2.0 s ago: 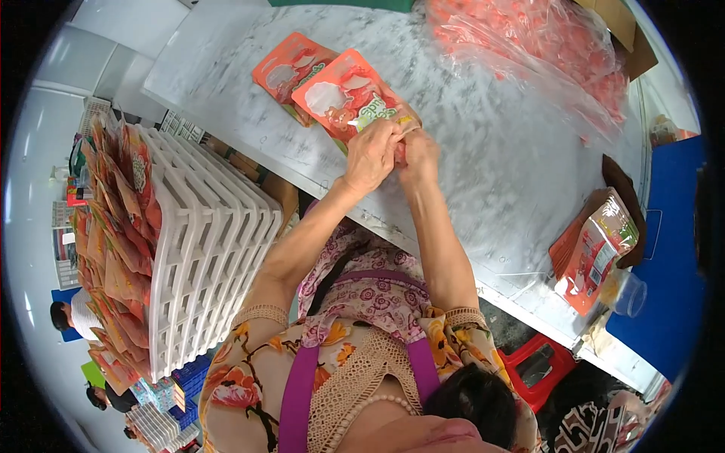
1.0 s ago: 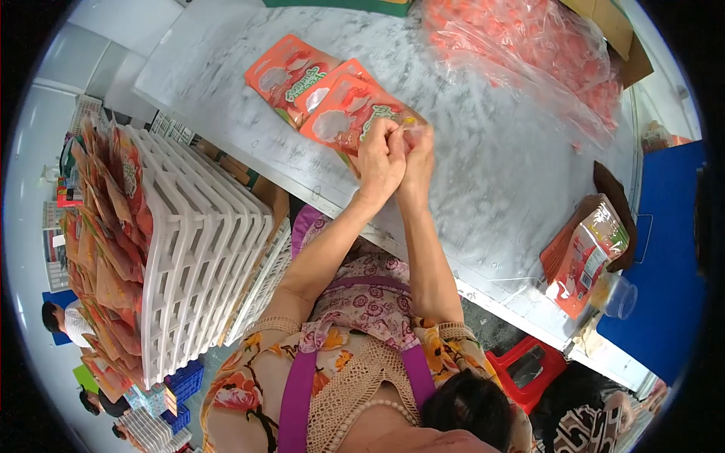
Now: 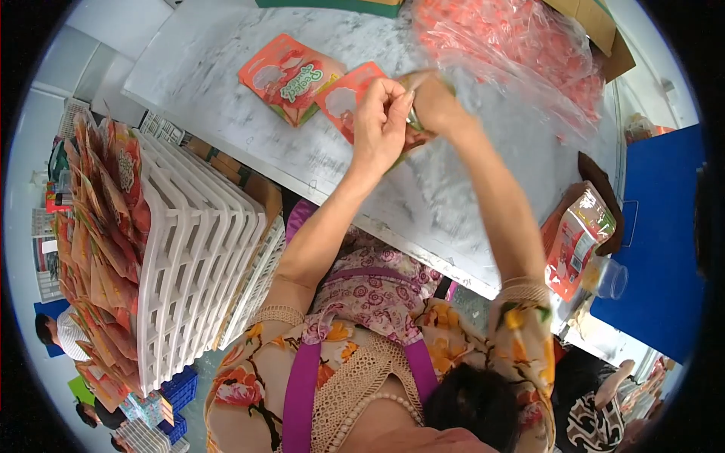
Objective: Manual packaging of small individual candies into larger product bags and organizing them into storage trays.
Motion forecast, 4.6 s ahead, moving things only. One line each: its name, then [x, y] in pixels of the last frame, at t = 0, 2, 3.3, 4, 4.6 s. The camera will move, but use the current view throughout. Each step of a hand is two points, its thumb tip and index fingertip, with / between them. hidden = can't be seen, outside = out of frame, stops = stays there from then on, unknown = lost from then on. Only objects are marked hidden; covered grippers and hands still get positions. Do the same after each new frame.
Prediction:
red candy pouch: [410, 116] [374, 151] [307, 205] [199, 228] hidden
left hand: [407, 98]/[400, 102] [360, 132]/[357, 120] [292, 178]/[288, 175] [163, 227]/[168, 221] [83, 171]/[76, 177]
right hand: [400, 98]/[398, 100] [412, 118]/[422, 107] [308, 171]/[312, 147] [222, 205]/[220, 153] unknown

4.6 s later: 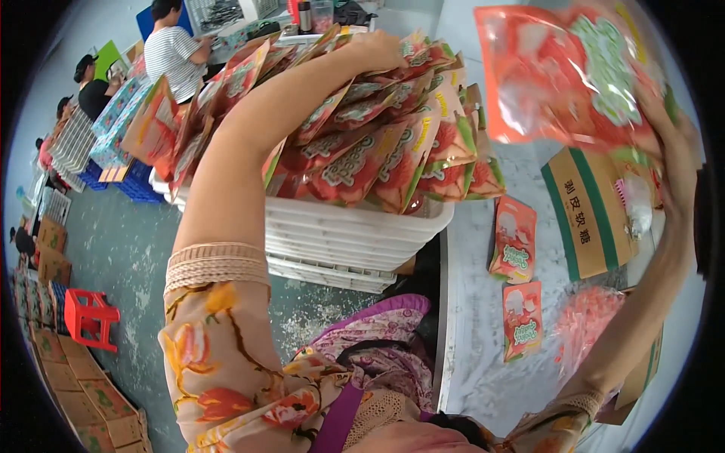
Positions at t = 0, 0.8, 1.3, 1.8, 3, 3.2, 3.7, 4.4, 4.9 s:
red candy pouch: [572, 77] [407, 57] hidden hidden hidden hidden hidden hidden hidden
red candy pouch: [522, 320] [522, 320] [522, 320] [522, 320] [522, 320] [522, 320] [517, 314] [491, 292] [491, 292]
large clear bag of candies: [587, 323] [587, 323] [587, 323] [592, 356] [595, 354] [593, 359] [568, 390] stops
handful of wrapped red candies: hidden hidden hidden hidden hidden hidden [502, 407] [484, 412] [476, 407]
left hand: [409, 67]/[392, 53] [368, 37]/[357, 33] [471, 259]/[500, 198] [587, 444]/[575, 427] [595, 288]/[603, 284] [593, 298]/[598, 296] [505, 333]/[521, 320] [480, 397]/[494, 396] [473, 408]/[499, 407]
right hand: [641, 94]/[634, 84] [391, 54]/[392, 55] [547, 333]/[546, 330] [580, 381]/[579, 378] [583, 337]/[594, 330] [569, 351]/[580, 347] [538, 399]/[549, 398] [479, 439]/[492, 435] [478, 427]/[494, 420]

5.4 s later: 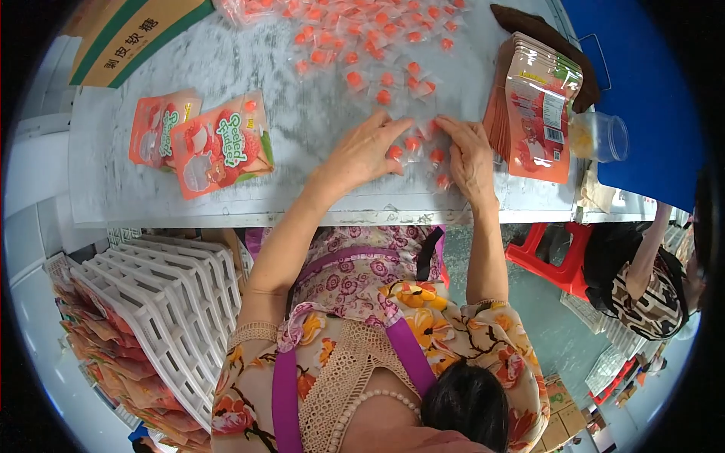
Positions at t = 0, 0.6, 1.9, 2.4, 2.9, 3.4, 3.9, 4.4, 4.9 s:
handful of wrapped red candies: [421, 156] [399, 161] [399, 161] [399, 161] [399, 161] [399, 161] [372, 152] [391, 156] [374, 158]
left hand: [399, 170]/[408, 121] [366, 99]/[368, 63] [377, 121]/[379, 82] [289, 95]/[283, 71] [295, 86]/[299, 68] [292, 85]/[306, 70] [299, 131]/[311, 105] [340, 158]/[321, 121] [358, 122]/[359, 104]
right hand: [459, 145]/[442, 121] [446, 88]/[423, 68] [434, 102]/[411, 81] [392, 96]/[363, 78] [376, 76]/[348, 63] [370, 64]/[347, 53] [362, 111]/[336, 101] [416, 208]/[454, 140] [347, 181]/[361, 113]

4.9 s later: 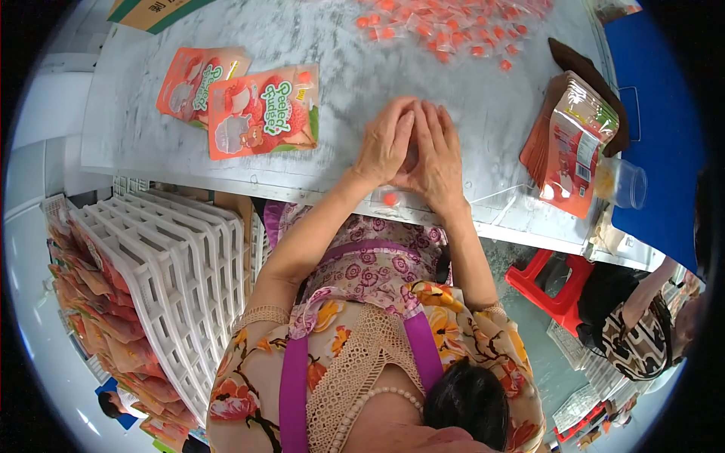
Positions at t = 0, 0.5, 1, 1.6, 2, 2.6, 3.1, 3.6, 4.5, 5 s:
red candy pouch: [263, 111] [263, 111] [263, 111] [252, 101] [258, 102] stops
handful of wrapped red candies: [411, 156] [394, 141] [390, 127] [377, 140] [387, 132] [393, 141] [381, 126] [391, 130] [391, 134] [388, 150]
single wrapped red candy: [304, 77] [304, 77] [304, 77] [308, 76] [307, 39] [312, 27] stops
left hand: [410, 118]/[412, 101] [352, 100]/[344, 79] [319, 121]/[298, 94] [312, 89]/[303, 70] [320, 52]/[308, 27] [410, 115]/[418, 99] [439, 154]/[454, 141] [408, 169]/[417, 158] [363, 154]/[364, 132] [375, 195]/[376, 151]
right hand: [386, 173]/[416, 110] [392, 144]/[384, 121] [391, 136]/[375, 112] [383, 146]/[367, 128] [412, 163]/[403, 108] [444, 170]/[448, 143] [527, 182]/[526, 165] [516, 180]/[518, 167] [450, 187]/[447, 166] [436, 177]/[423, 153]

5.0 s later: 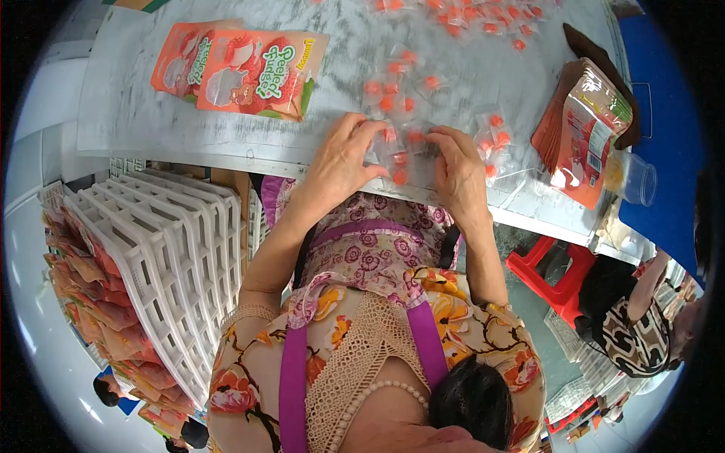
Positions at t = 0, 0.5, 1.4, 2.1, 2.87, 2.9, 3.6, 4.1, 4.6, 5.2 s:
red candy pouch: [262, 74] [262, 74] [262, 74] [262, 74] [265, 67] [266, 67] [281, 62] [271, 70] [285, 67] [297, 91]
handful of wrapped red candies: [398, 125] [395, 128] [402, 133] [402, 133] [402, 133] [402, 133] [402, 133] [404, 131] [408, 115] [370, 59]
left hand: [380, 173]/[384, 125] [385, 170]/[384, 102] [367, 74]/[368, 49] [331, 95]/[325, 68] [288, 96]/[288, 98] [286, 97]/[287, 97] [250, 87]/[253, 74] [256, 85]/[261, 68] [294, 82]/[298, 61] [338, 61]/[345, 50]
right hand: [446, 156]/[434, 130] [421, 139]/[413, 112] [512, 130]/[508, 108] [450, 117]/[442, 90] [327, 107]/[307, 89] [326, 107]/[304, 90] [321, 126]/[307, 119] [379, 173]/[373, 113] [402, 108]/[396, 93] [383, 25]/[388, 19]

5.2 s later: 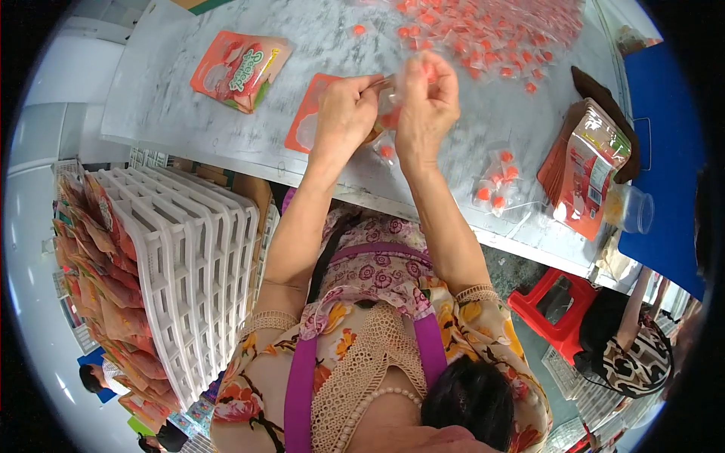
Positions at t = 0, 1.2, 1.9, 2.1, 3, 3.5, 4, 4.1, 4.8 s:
red candy pouch: [331, 113] [362, 77] [358, 82] [364, 86] [371, 108] [365, 106] [397, 95] [402, 80] [395, 73]
small bunch of wrapped red candies: [497, 181] [497, 181] [497, 181] [496, 182] [451, 75] [455, 57] hidden hidden hidden
left hand: [374, 90]/[380, 82] [345, 59]/[351, 47] [349, 66]/[355, 55] [358, 71]/[363, 60] [428, 70]/[436, 59] [424, 65]/[434, 45] [396, 55]/[404, 38] [377, 48]/[382, 30] [361, 57]/[367, 52]
right hand: [417, 63]/[421, 58] [411, 110]/[417, 83] [449, 193]/[463, 173] [472, 174]/[493, 153] [466, 58]/[454, 52] [440, 47]/[451, 24] [400, 28]/outside [400, 22]/outside [415, 75]/[420, 65]

